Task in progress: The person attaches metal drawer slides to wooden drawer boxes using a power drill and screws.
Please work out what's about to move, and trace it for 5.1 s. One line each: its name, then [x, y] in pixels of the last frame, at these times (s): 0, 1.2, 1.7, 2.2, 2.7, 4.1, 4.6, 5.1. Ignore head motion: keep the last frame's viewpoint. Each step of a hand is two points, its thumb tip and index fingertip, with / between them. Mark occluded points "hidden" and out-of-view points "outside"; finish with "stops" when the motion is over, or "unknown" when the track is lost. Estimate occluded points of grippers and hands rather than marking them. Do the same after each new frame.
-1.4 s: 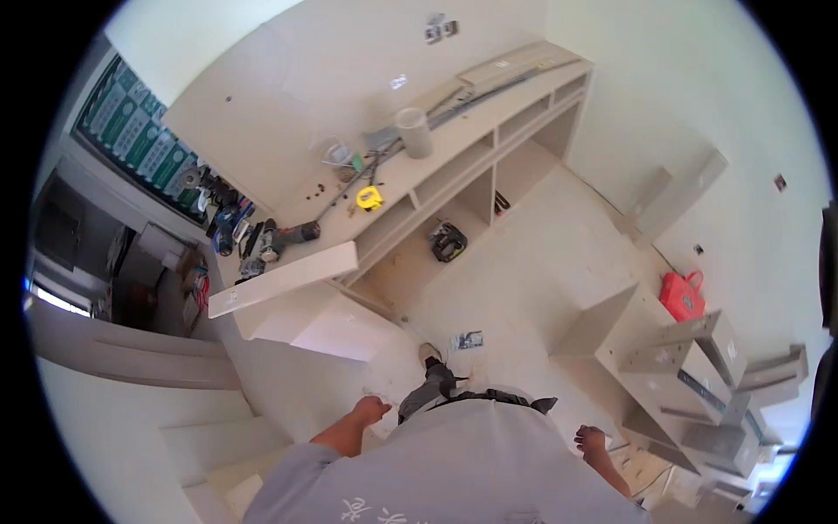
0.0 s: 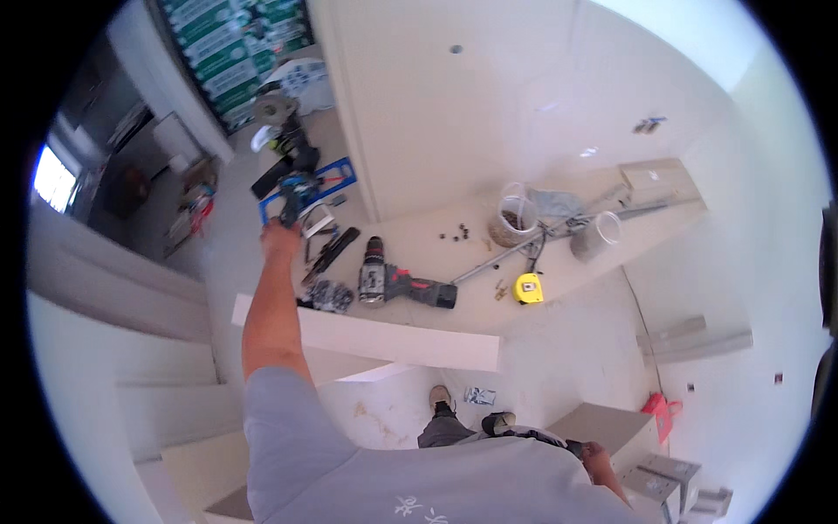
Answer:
blue cordless impact driver: [295, 195] [636, 374] [694, 410] [682, 420] [679, 431] [672, 446] [667, 457] outside
plastic cup of screws with green label: [512, 220] [512, 220] [512, 220] [512, 220] [509, 218] [544, 322] [555, 371] [584, 411]
left hand: [295, 224]/[277, 221] [552, 422]/[592, 416] [546, 357]/[543, 350] [501, 242]/[499, 231] [500, 239]/[510, 219] [514, 332]/[529, 328] [532, 375]/[539, 375] [568, 412]/[576, 411]
right hand: [579, 449]/[580, 448] [610, 422]/[597, 376] [668, 420]/[667, 387] [654, 429]/[656, 398] [646, 438]/[653, 414] [646, 458]/[656, 425] [636, 463]/[642, 441] [610, 520]/[617, 514]

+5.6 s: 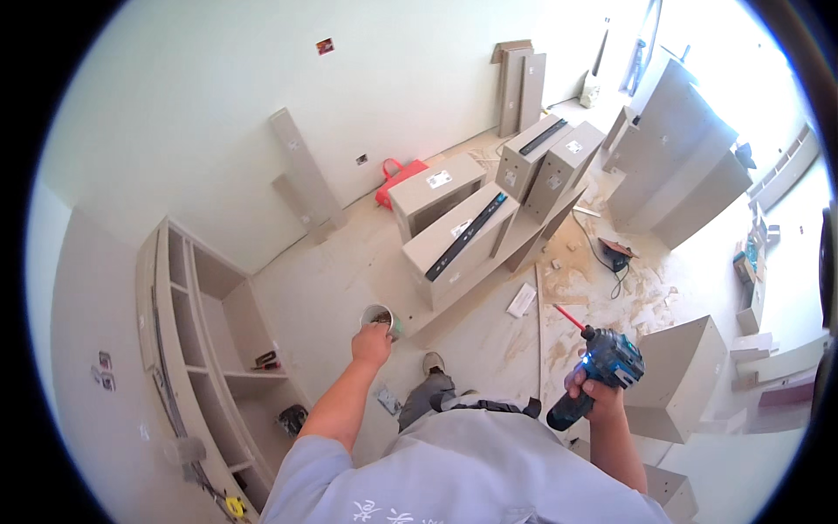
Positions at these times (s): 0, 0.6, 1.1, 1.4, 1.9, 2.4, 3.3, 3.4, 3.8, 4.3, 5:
blue cordless impact driver: [604, 368] [602, 302] [589, 284] [594, 257] [608, 214] [611, 206] [608, 208] [607, 207] [603, 204] [576, 233] [547, 269]
plastic cup of screws with green label: [380, 322] [396, 296] [402, 297] [396, 305] hidden hidden hidden hidden hidden hidden [388, 258]
small brass screw: hidden hidden hidden hidden hidden hidden hidden hidden [344, 317] [501, 251] [458, 286]
left hand: [389, 338]/[385, 333] [400, 314]/[401, 311] [410, 318]/[411, 300] [407, 321]/[411, 307] [396, 318]/[393, 304] [379, 304]/[370, 298] [371, 298]/[370, 295] [369, 300]/[368, 296] [349, 317]/[343, 314] [497, 255]/[489, 246] [457, 287]/[456, 286]
right hand: [585, 387]/[585, 350] [582, 316]/[586, 288] [570, 301]/[573, 275] [578, 274]/[575, 252] [603, 224]/[589, 214] [607, 217]/[592, 208] [604, 221]/[591, 209] [603, 220]/[589, 208] [601, 218]/[584, 207] [581, 260]/[568, 244] [559, 289]/[537, 271]

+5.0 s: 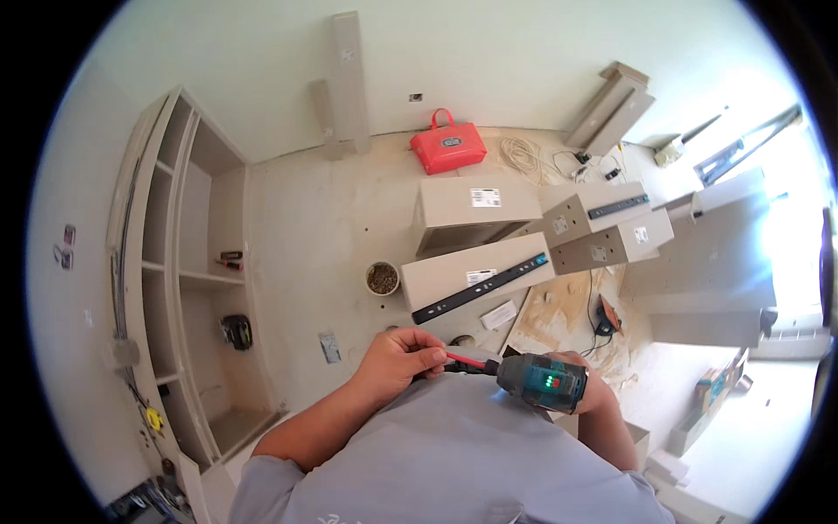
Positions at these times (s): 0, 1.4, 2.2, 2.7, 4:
blue cordless impact driver: [541, 380] [645, 279] [659, 301] [648, 296] [569, 268]
black metal drawer slide: [481, 288] [448, 251] [498, 281] [507, 284] [505, 289]
small brass screw: [443, 352] [564, 233] [592, 258] [575, 254] [484, 221]
left hand: [441, 354]/[441, 349] [281, 320]/[267, 290] [535, 275]/[529, 261] [501, 297]/[498, 276] [504, 297]/[508, 278]
right hand: [538, 406]/[529, 376] [632, 303]/[626, 271] [649, 321]/[642, 295] [636, 317]/[629, 291] [557, 291]/[554, 273]

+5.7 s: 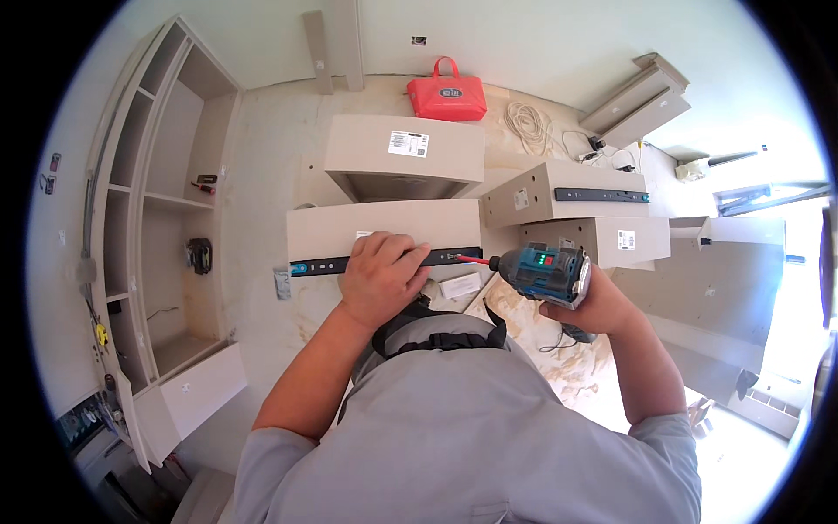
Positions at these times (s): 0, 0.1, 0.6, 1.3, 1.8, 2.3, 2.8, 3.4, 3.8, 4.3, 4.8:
blue cordless impact driver: [545, 274] [544, 273] [546, 269] [500, 259] [570, 251] [507, 264] [532, 271] [526, 283] [532, 280] [567, 313] [534, 365]
left hand: [422, 272]/[427, 251] [422, 273]/[426, 251] [424, 272]/[427, 251] [427, 272]/[428, 252] [422, 270]/[423, 249] [416, 274]/[420, 250] [282, 227]/[283, 222] [324, 232]/[323, 237] [322, 231]/[320, 233] [253, 236]/[248, 227] [396, 320]/[395, 306]
right hand: [542, 313]/[536, 276] [544, 311]/[538, 278] [543, 308]/[539, 276] [537, 276]/[517, 251] [547, 288]/[546, 248] [479, 288]/[485, 262] [500, 284]/[523, 251] [492, 287]/[520, 260] [500, 290]/[520, 258] [536, 331]/[538, 294] [524, 380]/[509, 338]

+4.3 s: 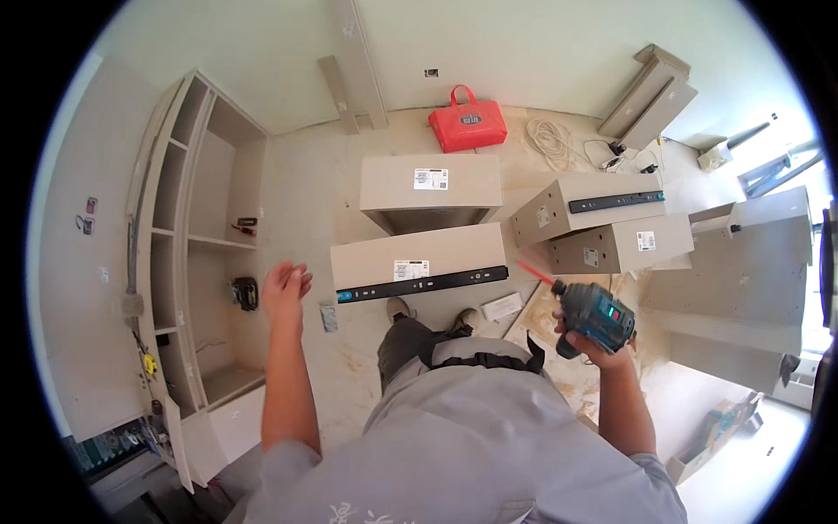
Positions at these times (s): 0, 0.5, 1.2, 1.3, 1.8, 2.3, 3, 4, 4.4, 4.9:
blue cordless impact driver: [593, 318] [561, 368] [576, 361] [577, 357] [551, 370] [566, 359] [451, 346] [443, 331] [389, 318] [385, 312]
small brass screw: hidden [437, 344] [507, 272] [524, 256] [530, 249] [532, 272] [396, 299] [392, 296] [374, 293] [373, 292]
left hand: [300, 272]/[295, 265] [432, 335]/[432, 323] [356, 307]/[342, 275] [353, 309]/[349, 280] [357, 303]/[356, 284] [353, 302]/[348, 287] [357, 301]/[353, 288] stops
right hand: [566, 339]/[565, 304] [554, 383]/[537, 345] [540, 369]/[545, 334] [539, 369]/[555, 327] [512, 375]/[540, 336] [533, 375]/[556, 344] [438, 377]/[448, 345] [430, 367]/[436, 333] [406, 333]/[405, 306] [406, 321]/[405, 299]

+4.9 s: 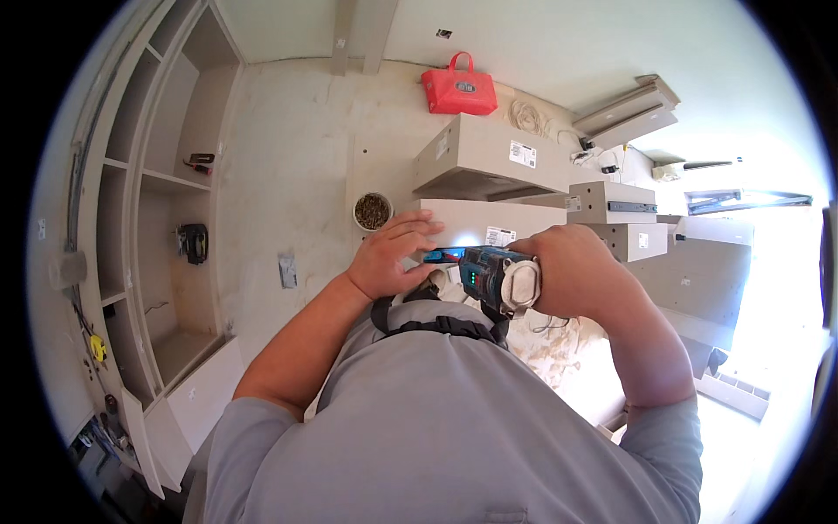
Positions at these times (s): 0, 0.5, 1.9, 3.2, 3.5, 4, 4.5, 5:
blue cordless impact driver: [499, 279] [588, 269] [651, 300] [590, 293] [522, 254] [494, 227] [510, 224] [510, 224]
black metal drawer slide: [487, 254] [489, 252] [501, 257] [497, 279] [444, 340] [389, 415] hidden hidden
beige wooden drawer box: [492, 228] [492, 228] [503, 235] [525, 255] [486, 289] [423, 326] [429, 291] [466, 322]
left hand: [427, 265]/[425, 251] [417, 266]/[425, 245] [537, 260]/[544, 255] [478, 293]/[509, 211] [438, 356]/[443, 266] [395, 415]/[353, 358] [358, 378]/[320, 319] [387, 329]/[390, 296]
right hand: [532, 289]/[521, 268] [584, 305]/[584, 265] [627, 304]/[637, 289] [575, 316]/[576, 290] [515, 268]/[520, 243] [492, 236]/[494, 214] [493, 300]/[484, 263] [540, 341]/[571, 279]

